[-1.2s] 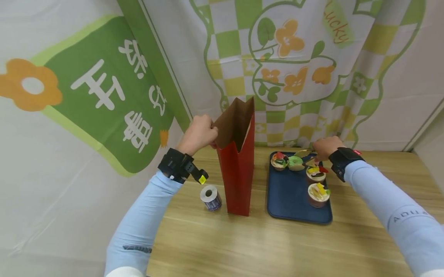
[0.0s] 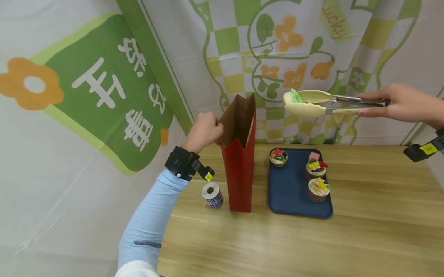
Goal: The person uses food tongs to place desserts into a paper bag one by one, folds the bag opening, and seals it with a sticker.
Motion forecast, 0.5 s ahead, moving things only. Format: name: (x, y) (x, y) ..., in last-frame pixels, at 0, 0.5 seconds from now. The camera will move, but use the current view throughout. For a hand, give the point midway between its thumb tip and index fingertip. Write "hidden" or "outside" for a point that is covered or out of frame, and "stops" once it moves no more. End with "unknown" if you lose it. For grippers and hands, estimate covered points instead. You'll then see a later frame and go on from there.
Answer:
metal tongs with cream tips: (334, 104) (283, 88)
green dessert: (293, 99) (246, 90)
right hand: (345, 105) (303, 86)

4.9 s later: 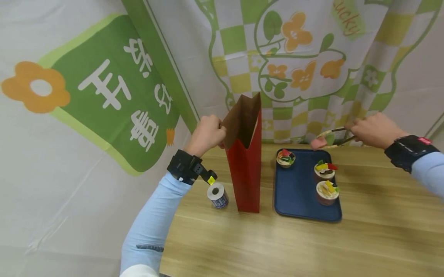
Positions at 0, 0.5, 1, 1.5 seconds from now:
metal tongs with cream tips: (340, 137) (350, 107) (309, 89) (266, 110)
pink dessert: (318, 143) (308, 108) (261, 97) (239, 132)
right hand: (343, 134) (366, 108) (327, 88) (281, 104)

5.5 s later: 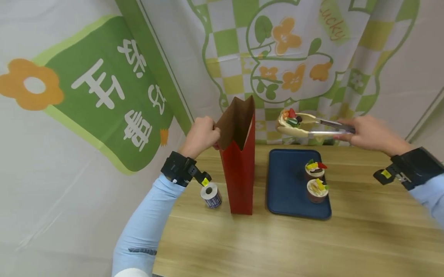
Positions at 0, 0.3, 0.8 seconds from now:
metal tongs with cream tips: (316, 127) (317, 97) (267, 99)
fruit tart with red and green topping: (289, 120) (282, 88) (238, 107)
right hand: (326, 130) (331, 99) (282, 90)

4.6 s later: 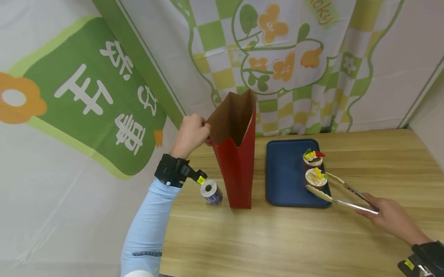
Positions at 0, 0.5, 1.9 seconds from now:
metal tongs with cream tips: (342, 193) (349, 159) (261, 96)
cream cupcake with yellow topping: (316, 179) (310, 138) (233, 115)
right hand: (349, 201) (361, 165) (273, 84)

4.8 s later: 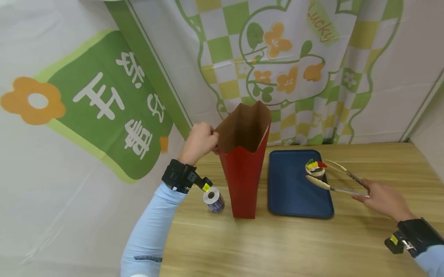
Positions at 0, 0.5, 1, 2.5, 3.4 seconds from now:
metal tongs with cream tips: (341, 181) (333, 181) (345, 154) (256, 138) (252, 133)
cupcake with red, yellow and green topping: (315, 170) (315, 171) (318, 138) hidden hidden
left hand: (211, 139) (212, 140) (215, 140) (222, 134) (218, 137)
right hand: (344, 189) (335, 191) (358, 161) (251, 123) (251, 126)

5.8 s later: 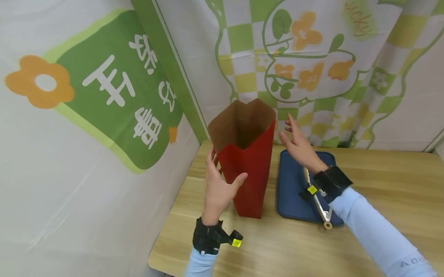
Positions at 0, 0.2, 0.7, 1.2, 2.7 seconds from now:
red paper bag: (245, 159) (245, 158) (245, 156) (248, 161) (264, 162)
left hand: (224, 158) (230, 157) (233, 159) (226, 162) (214, 153)
right hand: (277, 126) (262, 113) (253, 118) (258, 108) (289, 120)

